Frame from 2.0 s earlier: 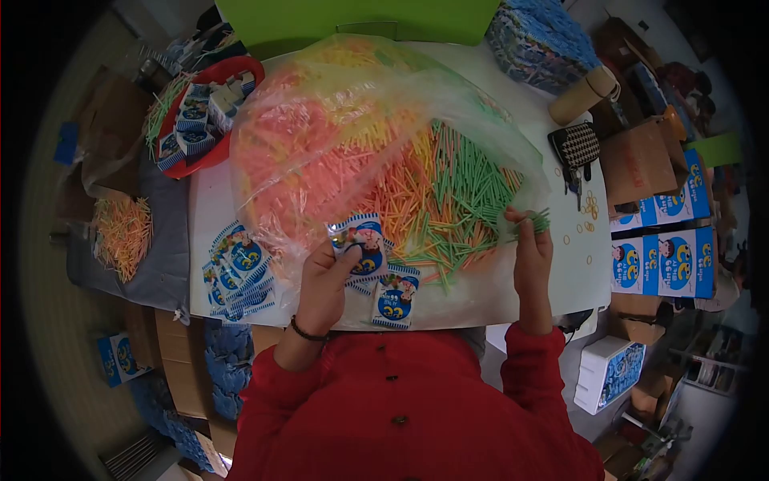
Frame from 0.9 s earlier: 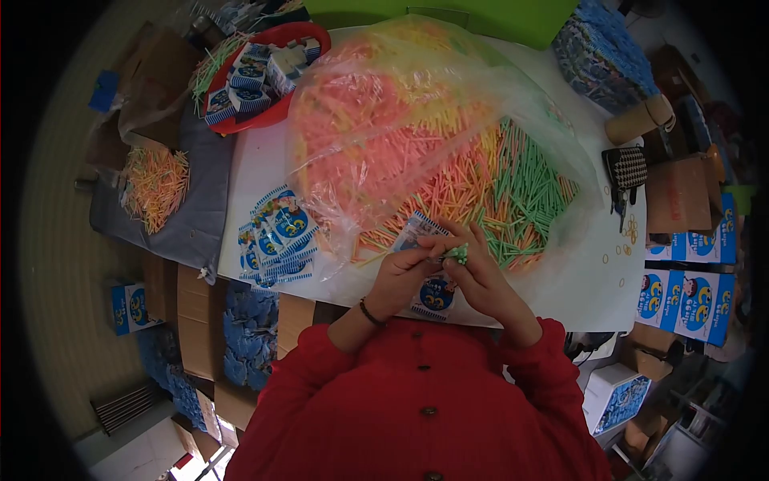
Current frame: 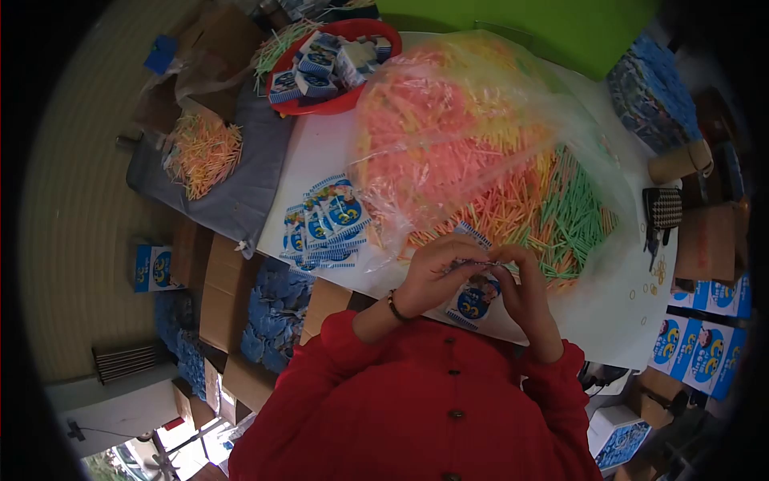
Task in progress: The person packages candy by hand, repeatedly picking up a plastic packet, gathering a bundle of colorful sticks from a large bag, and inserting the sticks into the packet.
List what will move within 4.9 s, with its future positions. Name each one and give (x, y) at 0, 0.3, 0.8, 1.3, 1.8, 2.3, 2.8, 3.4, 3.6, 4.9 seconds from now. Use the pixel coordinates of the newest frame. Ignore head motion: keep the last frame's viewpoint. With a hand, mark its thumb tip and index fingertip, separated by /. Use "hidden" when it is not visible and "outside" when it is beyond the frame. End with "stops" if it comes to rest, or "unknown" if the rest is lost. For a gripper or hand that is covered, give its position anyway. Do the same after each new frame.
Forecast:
blue and white candy packet: (469, 265) (348, 203) (348, 209) (348, 209) (348, 209) (348, 209) (348, 209) (348, 209) (348, 209) hidden
blue and white candy packet: (470, 238) (470, 238) (470, 238) (475, 256) (479, 265) (490, 270) (487, 270) (487, 264) (495, 259) (346, 204)
bundle of green candy sticks: hidden hidden hidden (591, 254) (529, 251) (547, 260) (514, 260) (503, 263) (501, 254) hidden
left hand: (473, 272)/(482, 258) (338, 195)/(319, 160) (459, 254)/(450, 232) (460, 246)/(456, 235) (464, 250)/(476, 244) (478, 272)/(485, 265) (476, 276)/(485, 267) (479, 271)/(491, 257) (484, 260)/(499, 243) (485, 297)/(465, 281)
right hand: (499, 270)/(503, 258) (604, 253)/(605, 238) (584, 260)/(589, 246) (590, 260)/(596, 247) (526, 253)/(523, 244) (559, 251)/(550, 245) (520, 250)/(512, 249) (488, 272)/(492, 247) (503, 267)/(513, 232) (573, 270)/(570, 253)

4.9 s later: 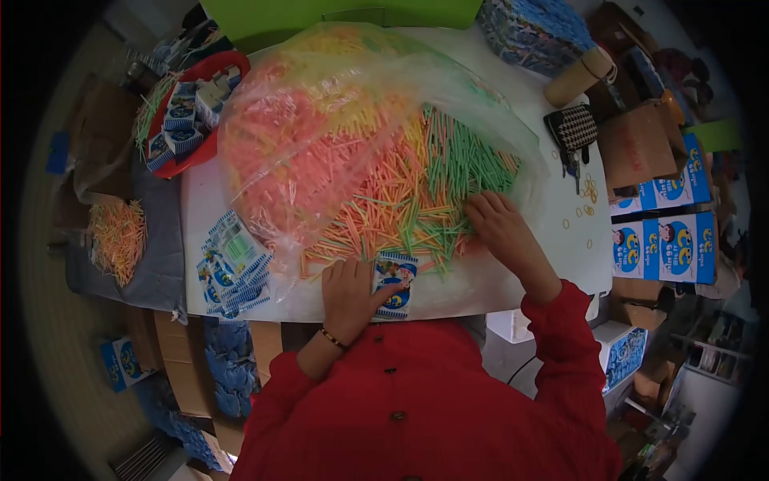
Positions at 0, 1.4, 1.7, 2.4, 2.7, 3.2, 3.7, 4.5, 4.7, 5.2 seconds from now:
blue and white candy packet: (393, 286) (406, 275) (393, 266) (387, 258) (389, 258) (389, 247) (356, 272) (236, 240) stops
bundle of green and orange candy sticks: hidden (422, 229) (438, 217) (408, 238) (397, 250) hidden hidden hidden hidden hidden
left hand: (396, 286)/(370, 277) (395, 264)/(411, 257) (377, 254)/(394, 254) (378, 267)/(383, 255) (379, 265)/(387, 250) (376, 255)/(387, 234) (356, 281)/(348, 264) (227, 211)/(212, 195) (336, 264)/(318, 262) (384, 278)/(365, 275)
right hand: (483, 225)/(472, 209) (417, 238)/(408, 224) (438, 213)/(430, 204) (399, 246)/(388, 243) (388, 261)/(376, 245) (431, 208)/(410, 194) (371, 266)/(372, 255) (494, 175)/(507, 162) (485, 176)/(501, 163) (502, 174)/(504, 165)

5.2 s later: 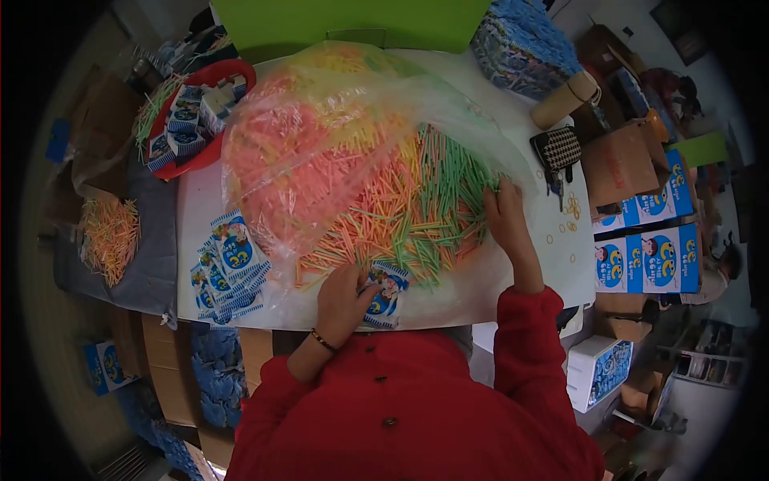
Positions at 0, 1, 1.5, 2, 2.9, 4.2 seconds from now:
blue and white candy packet: (383, 295) (393, 283) (376, 280) (380, 274) (377, 270) (381, 261)
bundle of green candy sticks: hidden (448, 241) (445, 236) (444, 231) (406, 244) hidden
left hand: (377, 288)/(359, 284) (385, 272)/(396, 265) (371, 271)/(382, 263) (369, 262)/(386, 257) (374, 276)/(380, 267) (372, 264)/(386, 251)
right hand: (490, 191)/(492, 183) (456, 222)/(451, 220) (475, 231)/(474, 212) (453, 213)/(446, 210) (409, 237)/(400, 240) (389, 244)/(369, 216)

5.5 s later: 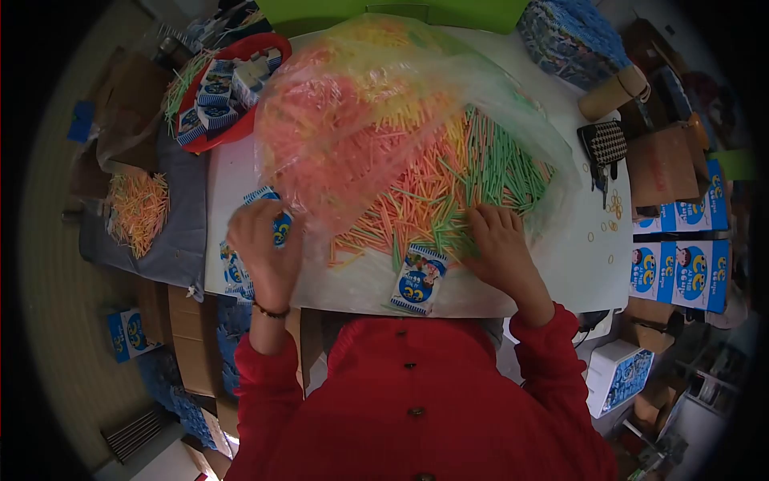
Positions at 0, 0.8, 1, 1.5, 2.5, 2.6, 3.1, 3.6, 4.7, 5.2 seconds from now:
blue and white candy packet: (418, 280) (406, 269) (407, 265) (392, 244) (363, 232) (370, 234) (413, 255) (416, 259) (425, 250) (420, 241)
bundle of green and orange candy sticks: hidden hidden (466, 228) (482, 223) (484, 219) (480, 222) (450, 243) (455, 244) (429, 240) hidden
left hand: (298, 218)/(281, 201) (398, 263)/(390, 258) (399, 261)/(398, 249) (389, 250)/(391, 233) (355, 224)/(355, 213) (352, 220)/(365, 216) (399, 248)/(414, 242) (412, 273)/(419, 263) (404, 250)/(415, 234) (415, 254)/(413, 211)
right hand: (471, 249)/(476, 214) (471, 238)/(473, 214) (451, 236)/(452, 214) (483, 208)/(476, 195) (498, 205)/(486, 199) (495, 204)/(484, 202) (450, 238)/(439, 238) (457, 243)/(448, 240) (421, 266)/(421, 206) (446, 233)/(448, 227)

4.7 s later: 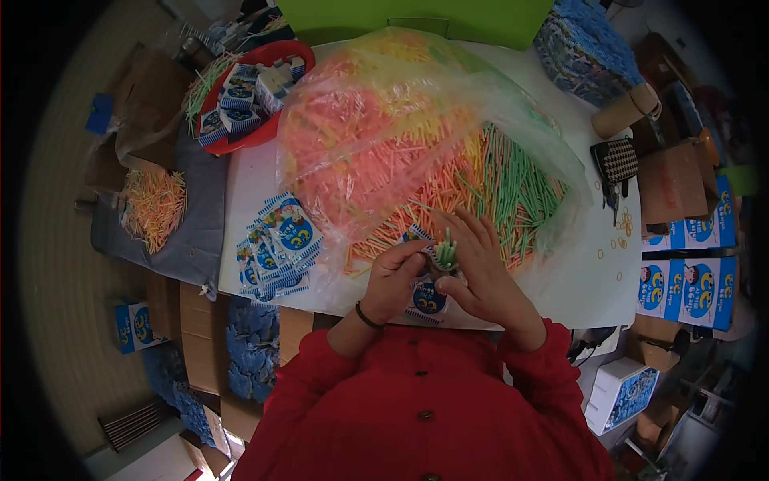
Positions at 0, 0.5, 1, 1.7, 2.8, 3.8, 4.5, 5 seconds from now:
blue and white candy packet: (440, 262) (436, 252) (298, 230) (288, 218) stops
blue and white candy packet: (416, 240) (416, 240) (416, 240) (424, 257) (443, 240) (424, 255) (423, 269) (436, 272)
bundle of mostly green candy sticks: hidden hidden hidden hidden hidden (471, 246) (502, 237) (471, 247)
left hand: (421, 261)/(431, 246) (431, 265)/(431, 224) (281, 207)/(272, 179) (413, 258)/(395, 248) (420, 253)/(425, 230) (411, 249)/(425, 251) (417, 266)/(427, 261) (429, 280)/(440, 274)
right hand: (436, 277)/(440, 220) (462, 247)/(464, 240) (543, 228)/(540, 219) (496, 209)/(516, 205) (472, 239)/(474, 226) (463, 251)/(459, 243) (504, 228)/(494, 225) (462, 252)/(456, 252)

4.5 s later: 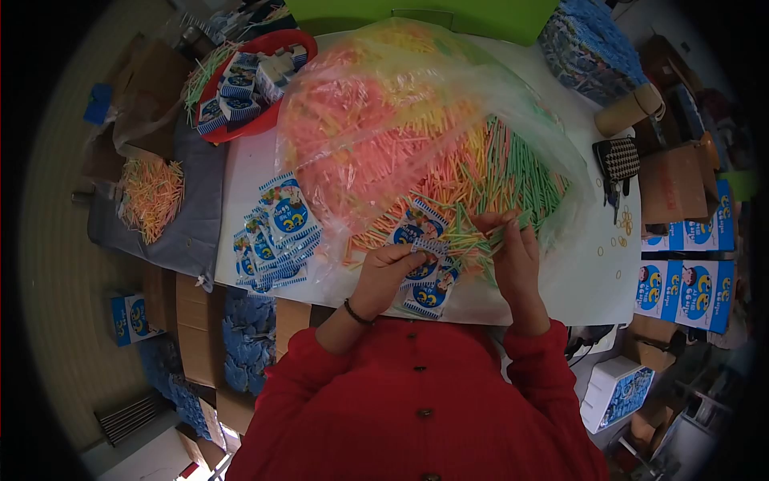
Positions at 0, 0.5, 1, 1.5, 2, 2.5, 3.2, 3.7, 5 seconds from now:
blue and white candy packet: (424, 261) (438, 264) (436, 259) (398, 235) (423, 268) (431, 269) (406, 279) (292, 201) (292, 201)
blue and white candy packet: (416, 228) (416, 228) (416, 228) (416, 228) (416, 228) (416, 228) (416, 228) (416, 228) (438, 255)
bundle of mostly green candy sticks: (505, 231) (475, 239) (447, 251) hidden hidden hidden hidden hidden hidden
left hand: (418, 258)/(428, 253) (430, 273)/(441, 267) (428, 263)/(439, 254) (410, 249)/(410, 229) (416, 276)/(426, 255) (419, 287)/(437, 259) (416, 284)/(417, 258) (336, 219)/(318, 195) (433, 250)/(444, 245)
right hand: (507, 222)/(496, 218) (466, 244)/(459, 244) (444, 265)/(433, 239) (466, 275)/(464, 255) (457, 276)/(458, 273) (467, 272)/(481, 244) (444, 293)/(434, 251) (547, 247)/(550, 233) (524, 223)/(510, 221)

